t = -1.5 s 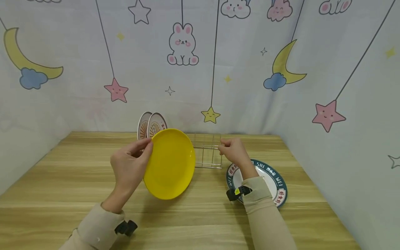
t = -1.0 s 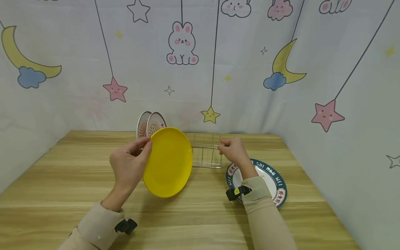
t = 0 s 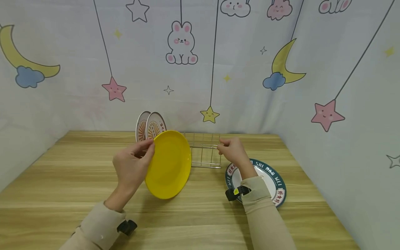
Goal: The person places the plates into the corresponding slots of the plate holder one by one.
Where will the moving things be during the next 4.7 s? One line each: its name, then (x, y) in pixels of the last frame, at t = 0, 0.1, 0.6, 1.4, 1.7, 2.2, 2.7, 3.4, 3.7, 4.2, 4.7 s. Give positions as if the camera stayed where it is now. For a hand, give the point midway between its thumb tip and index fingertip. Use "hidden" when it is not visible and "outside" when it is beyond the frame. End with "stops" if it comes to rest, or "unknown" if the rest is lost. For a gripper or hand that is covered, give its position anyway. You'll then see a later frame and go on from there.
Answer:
yellow plate: (168, 165) (168, 165) (165, 161) (155, 145) (151, 139) (148, 135) (155, 141) (161, 144) (162, 141) (163, 137) (164, 135)
left hand: (151, 142) (151, 142) (149, 139) (134, 124) (129, 119) (127, 116) (141, 124) (148, 129) (149, 129) (150, 133) (152, 137)

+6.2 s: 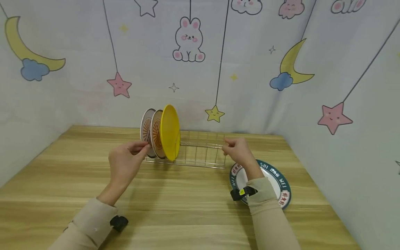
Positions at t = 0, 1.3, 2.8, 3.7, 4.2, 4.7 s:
left hand: (146, 144) (137, 145) (139, 147) stops

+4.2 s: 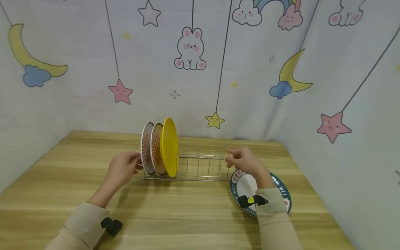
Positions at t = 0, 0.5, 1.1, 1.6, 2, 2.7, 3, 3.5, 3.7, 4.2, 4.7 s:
right hand: (221, 153) (226, 150) (245, 148) (247, 157) (241, 164) (233, 177) (232, 181) (227, 186) (226, 187) (229, 188) (226, 188)

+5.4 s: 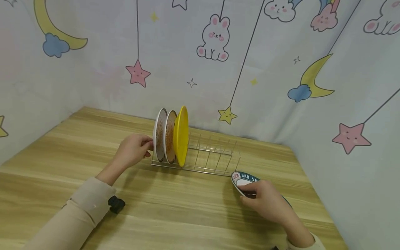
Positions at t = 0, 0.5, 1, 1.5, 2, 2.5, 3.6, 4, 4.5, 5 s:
white plate with teal lettered rim: (258, 190) (250, 183) (253, 192) (240, 185) (236, 178) (231, 170) (228, 148) (224, 140) (221, 134) (213, 136)
right hand: (234, 191) (241, 190) (239, 180) (236, 170) (231, 163) (228, 155) (227, 137) (226, 130) (224, 124) (215, 125)

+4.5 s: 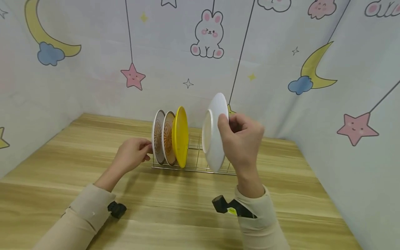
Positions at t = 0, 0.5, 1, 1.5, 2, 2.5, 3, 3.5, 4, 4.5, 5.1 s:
white plate with teal lettered rim: (214, 133) (207, 135) (204, 135) (201, 137) (199, 139) (198, 141) stops
right hand: (218, 122) (210, 124) (207, 125) (203, 127) (201, 128) (199, 129) (197, 132) stops

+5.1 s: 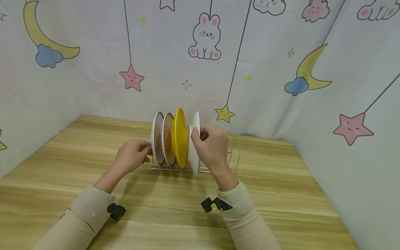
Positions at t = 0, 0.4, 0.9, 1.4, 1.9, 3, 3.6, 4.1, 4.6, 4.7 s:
right hand: (193, 134) (192, 135) (189, 139) (187, 141) (187, 140) (225, 139) (230, 146) stops

